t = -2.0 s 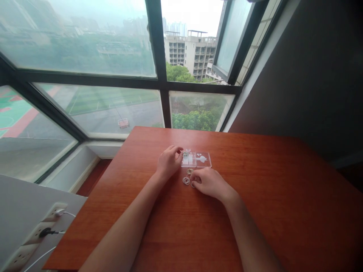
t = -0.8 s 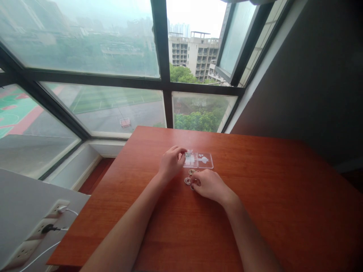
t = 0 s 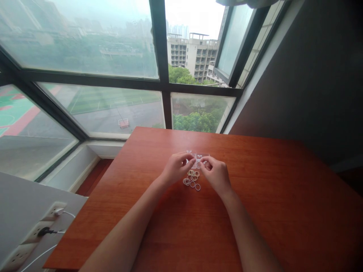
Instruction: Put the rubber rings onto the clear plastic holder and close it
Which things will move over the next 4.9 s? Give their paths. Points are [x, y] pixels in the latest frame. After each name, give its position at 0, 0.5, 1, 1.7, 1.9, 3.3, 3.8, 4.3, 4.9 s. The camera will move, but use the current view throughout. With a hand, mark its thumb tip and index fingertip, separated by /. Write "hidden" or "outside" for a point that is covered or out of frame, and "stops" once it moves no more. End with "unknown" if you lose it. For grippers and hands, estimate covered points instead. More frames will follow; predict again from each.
left hand: [194, 161]/[194, 164] [196, 163]/[195, 167] [185, 154]/[184, 157] [182, 155]/[184, 154] [183, 155]/[184, 154] [184, 157]/[186, 156] stops
right hand: [200, 163]/[200, 164] [200, 163]/[200, 163] [196, 173]/[195, 174] [198, 176]/[193, 177] [199, 175]/[195, 177] [198, 174]/[197, 175] [199, 170]/[198, 170] [199, 174]/[199, 175] [198, 175]/[199, 176]

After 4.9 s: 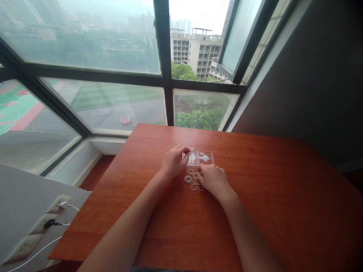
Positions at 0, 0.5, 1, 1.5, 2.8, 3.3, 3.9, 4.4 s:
pink rubber ring: [199, 171] [199, 165] [201, 160] [190, 154] hidden hidden hidden hidden
pink rubber ring: hidden hidden [204, 173] [204, 173] [204, 173] [202, 173] [203, 172] [199, 160]
left hand: [187, 155]/[190, 154] [188, 155]/[191, 154] [198, 163]/[196, 166] [189, 155]/[189, 158] [185, 152]/[186, 152] [185, 153]/[187, 153] [185, 155]/[188, 154] [196, 161]/[196, 163]
right hand: [200, 172]/[200, 173] [201, 164]/[200, 165] [204, 160]/[203, 161] [205, 160]/[204, 161] [208, 171]/[207, 171] [204, 173]/[202, 175] [205, 173]/[204, 175] [202, 163]/[202, 163]

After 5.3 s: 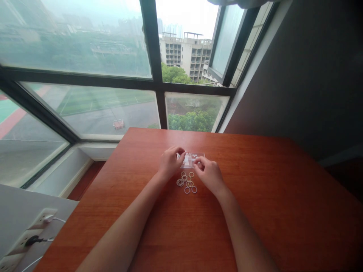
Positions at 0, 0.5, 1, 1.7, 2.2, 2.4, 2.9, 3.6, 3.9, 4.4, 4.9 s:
pink rubber ring: [194, 190] [194, 189] [193, 175] [194, 161] [186, 156] [186, 154] hidden hidden hidden hidden hidden
pink rubber ring: hidden hidden hidden hidden hidden hidden hidden [186, 180] [189, 177] [186, 180] [190, 164]
left hand: [184, 154]/[184, 155] [179, 155]/[181, 155] [180, 157]/[182, 158] [193, 163]/[192, 165] [185, 158]/[185, 159] [185, 155]/[185, 156] [179, 155]/[180, 155] [179, 156]/[181, 156] [178, 157]/[181, 156] [179, 157]/[183, 156] [186, 166]/[192, 165]
right hand: [196, 166]/[195, 166] [196, 185]/[196, 185] [196, 178]/[195, 178] [196, 162]/[196, 162] [195, 164]/[195, 164] [193, 166]/[192, 166] [190, 174]/[187, 174] [189, 180]/[188, 184] [191, 178]/[191, 179] [190, 183]/[190, 186] [193, 168]/[191, 168]

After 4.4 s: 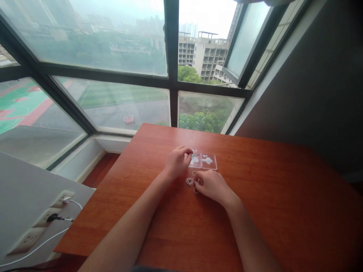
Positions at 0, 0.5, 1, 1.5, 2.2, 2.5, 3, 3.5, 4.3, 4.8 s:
pink rubber ring: [195, 179] [201, 163] [195, 154] hidden hidden hidden hidden hidden hidden hidden
pink rubber ring: [196, 190] [196, 190] [196, 190] [196, 190] [196, 190] [196, 188] [204, 160] [203, 160] [198, 156] hidden
left hand: [190, 155]/[193, 155] [197, 164]/[203, 164] [193, 156]/[194, 157] [195, 154]/[196, 152] [189, 155]/[192, 154] [190, 156]/[193, 155] [201, 161]/[200, 164] [200, 163]/[200, 165] [191, 154]/[193, 153] [187, 154]/[191, 154]
right hand: [198, 182]/[199, 185] [203, 167]/[202, 167] [203, 168]/[202, 168] [201, 170]/[199, 170] [200, 187]/[196, 190] [199, 186]/[198, 189] [206, 164]/[206, 164] [206, 163]/[206, 163] [206, 164]/[205, 164] [204, 173]/[203, 173]

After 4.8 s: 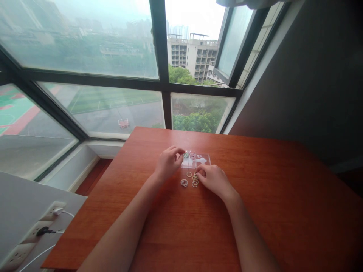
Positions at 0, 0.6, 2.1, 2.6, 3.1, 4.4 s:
yellow rubber ring: [196, 175] [196, 175] [196, 164] [184, 158] hidden hidden
left hand: [181, 156]/[185, 155] [182, 158]/[185, 157] [193, 167]/[195, 168] [181, 158]/[182, 160] [180, 158]/[182, 159] [187, 162]/[188, 163]
right hand: [199, 174]/[198, 174] [199, 176]/[197, 177] [199, 167]/[198, 167] [198, 169]/[196, 170] [191, 175]/[191, 175] [193, 171]/[193, 171]

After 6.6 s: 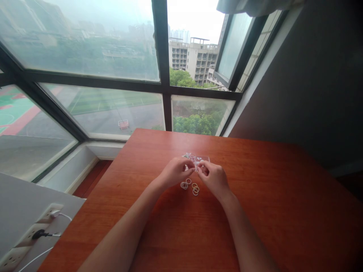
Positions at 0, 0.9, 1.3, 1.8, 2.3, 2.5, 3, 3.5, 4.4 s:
yellow rubber ring: [196, 167] [185, 162] hidden hidden hidden hidden hidden hidden hidden
yellow rubber ring: [195, 185] [195, 185] [195, 185] [196, 183] [195, 166] [195, 167] [188, 162] [186, 164] hidden
left hand: [193, 170]/[194, 172] [182, 161]/[183, 163] [182, 161]/[183, 163] [183, 162]/[184, 164] [191, 166]/[191, 168] [193, 167]/[193, 169] [187, 163]/[187, 165] [181, 161]/[182, 163] [185, 164]/[185, 166]
right hand: [199, 169]/[198, 169] [200, 169]/[199, 169] [199, 176]/[197, 177] [199, 181]/[198, 182] [199, 169]/[199, 169] [199, 169]/[199, 169] [200, 170]/[198, 170] [202, 180]/[199, 182] [199, 182]/[197, 184]

